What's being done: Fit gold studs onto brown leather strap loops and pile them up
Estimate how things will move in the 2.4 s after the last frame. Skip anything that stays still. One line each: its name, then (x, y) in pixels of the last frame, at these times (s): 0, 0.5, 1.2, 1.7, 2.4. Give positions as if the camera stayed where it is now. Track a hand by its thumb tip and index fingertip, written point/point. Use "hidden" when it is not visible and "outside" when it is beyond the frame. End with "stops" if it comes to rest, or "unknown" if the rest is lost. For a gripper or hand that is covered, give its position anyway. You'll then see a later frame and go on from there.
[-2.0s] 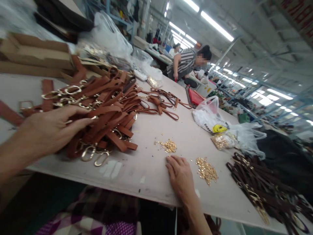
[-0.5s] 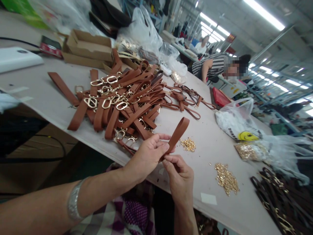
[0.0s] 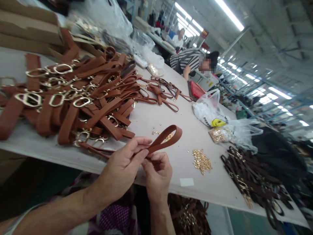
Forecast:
brown leather strap loop with gold clasp: (160, 142) (167, 143) (178, 166) (156, 148) (155, 143)
left hand: (147, 149)/(150, 143) (152, 151)/(158, 140) (147, 163)/(151, 167) (147, 158)/(146, 160) (143, 152)/(143, 155)
right hand: (144, 158)/(150, 159) (150, 158)/(158, 146) (156, 162)/(158, 158) (188, 151)/(186, 146) (164, 158)/(166, 155)

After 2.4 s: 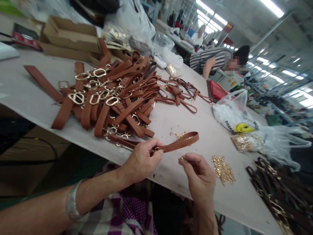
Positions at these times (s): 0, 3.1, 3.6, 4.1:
brown leather strap loop with gold clasp: (175, 144) hidden hidden (188, 171)

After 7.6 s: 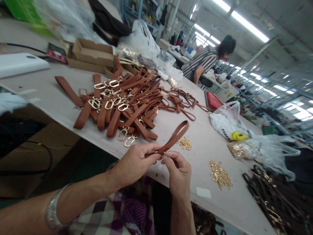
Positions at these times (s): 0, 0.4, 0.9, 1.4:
brown leather strap loop with gold clasp: (171, 140) (172, 145) (172, 148) (164, 144)
left hand: (162, 156)/(170, 148) (159, 159)/(166, 153) (169, 161)/(169, 157) (163, 155)/(164, 156)
right hand: (165, 157)/(164, 156) (165, 159)/(166, 160) (182, 161)/(185, 159) (214, 174)/(209, 167)

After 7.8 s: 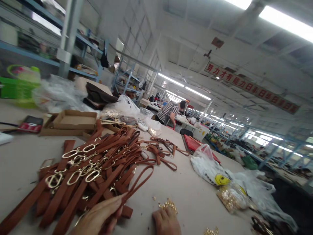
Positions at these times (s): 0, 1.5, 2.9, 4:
brown leather strap loop with gold clasp: (133, 188) (158, 216) (131, 211) (134, 220)
left hand: (122, 197)/(125, 206) outside/(154, 225) (124, 229)/(122, 219) (130, 231)/(132, 227)

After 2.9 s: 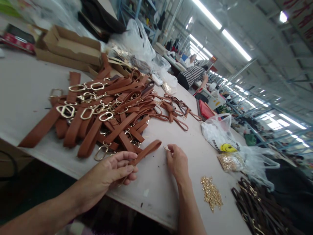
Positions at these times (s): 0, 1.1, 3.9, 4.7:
brown leather strap loop with gold clasp: (143, 154) (146, 161) hidden hidden
brown leather strap loop with gold clasp: (120, 128) (120, 128) (121, 130) (134, 144)
left hand: (137, 167)/(135, 158) (143, 169)/(144, 165) (110, 145)/(105, 142) (127, 157)/(130, 163)
right hand: (169, 151)/(167, 147) (164, 167)/(168, 165) (194, 215)/(194, 206) (167, 176)/(167, 172)

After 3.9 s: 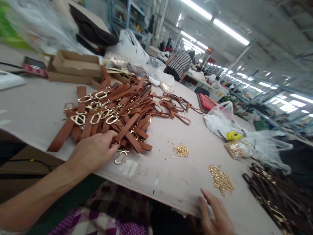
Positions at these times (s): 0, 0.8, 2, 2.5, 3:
brown leather strap loop with gold clasp: (125, 129) (138, 138) (170, 161) (167, 159) (166, 158)
left hand: (118, 143)/(114, 141) (133, 148)/(136, 154) (147, 180)/(156, 167) unknown
right hand: (202, 196)/(202, 189) (172, 164)/(172, 162) (158, 176)/(163, 174) (210, 179)/(209, 175) (216, 183)/(213, 180)

